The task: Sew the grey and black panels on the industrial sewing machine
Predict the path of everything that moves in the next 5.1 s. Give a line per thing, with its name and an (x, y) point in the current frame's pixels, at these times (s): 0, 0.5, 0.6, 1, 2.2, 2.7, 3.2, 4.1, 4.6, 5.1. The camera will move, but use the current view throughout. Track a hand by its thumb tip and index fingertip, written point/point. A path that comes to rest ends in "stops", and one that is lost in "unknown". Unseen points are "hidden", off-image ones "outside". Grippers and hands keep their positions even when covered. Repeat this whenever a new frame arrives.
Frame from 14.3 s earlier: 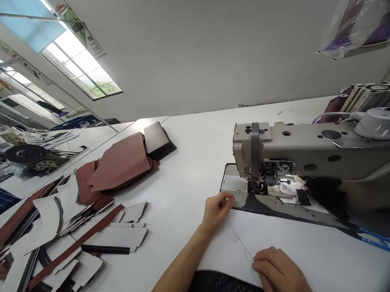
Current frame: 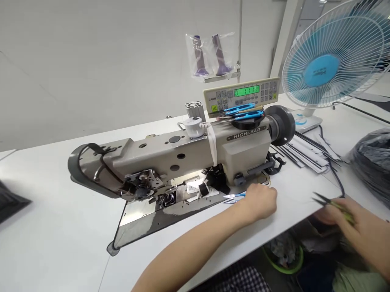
green thread snips: (337, 208) (299, 198) hidden hidden hidden hidden hidden hidden hidden (180, 272)
thin sewing thread: (104, 274) (104, 274) (104, 274) (104, 274) (104, 274) (104, 274) (104, 274) (160, 273) (151, 274) (145, 268)
left hand: (268, 201)/(268, 202) (256, 221)/(251, 230) (233, 246)/(229, 262) (135, 249)/(148, 262) (143, 229)/(155, 225) (154, 232)/(159, 234) outside (148, 253)/(156, 248) (140, 249)/(150, 246) (126, 258)/(131, 266)
right hand: (332, 209)/(335, 205) (293, 199)/(298, 198) unknown

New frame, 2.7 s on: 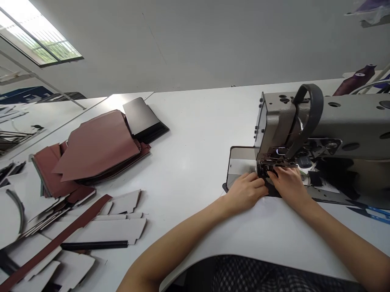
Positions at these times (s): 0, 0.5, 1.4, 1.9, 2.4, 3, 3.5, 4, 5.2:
green thread snips: hidden hidden hidden hidden (344, 256) (318, 196) (317, 178) (314, 175) (330, 183)
thin sewing thread: (220, 212) (220, 212) (288, 232) (270, 225) (259, 215) (249, 206) (246, 209) stops
left hand: (266, 191)/(263, 193) (288, 256)/(282, 256) (281, 210)/(284, 208) (271, 202)/(270, 202) (276, 206)/(272, 213) (256, 187)/(258, 192) (255, 168)/(257, 172) (255, 169)/(257, 173) (258, 165)/(257, 166)

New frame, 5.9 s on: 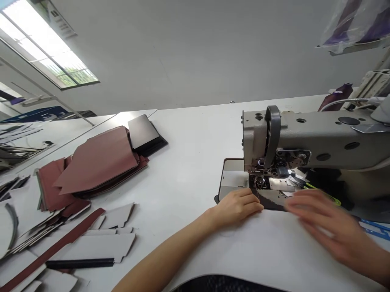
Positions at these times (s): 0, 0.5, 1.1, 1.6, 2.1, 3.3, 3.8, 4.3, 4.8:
left hand: (261, 213)/(261, 211) (263, 219)/(255, 218) (272, 232)/(268, 222) (252, 185)/(247, 177) (254, 186)/(248, 176) (256, 195)/(253, 196) (262, 205)/(268, 201) (253, 183)/(254, 186) (269, 219)/(276, 219)

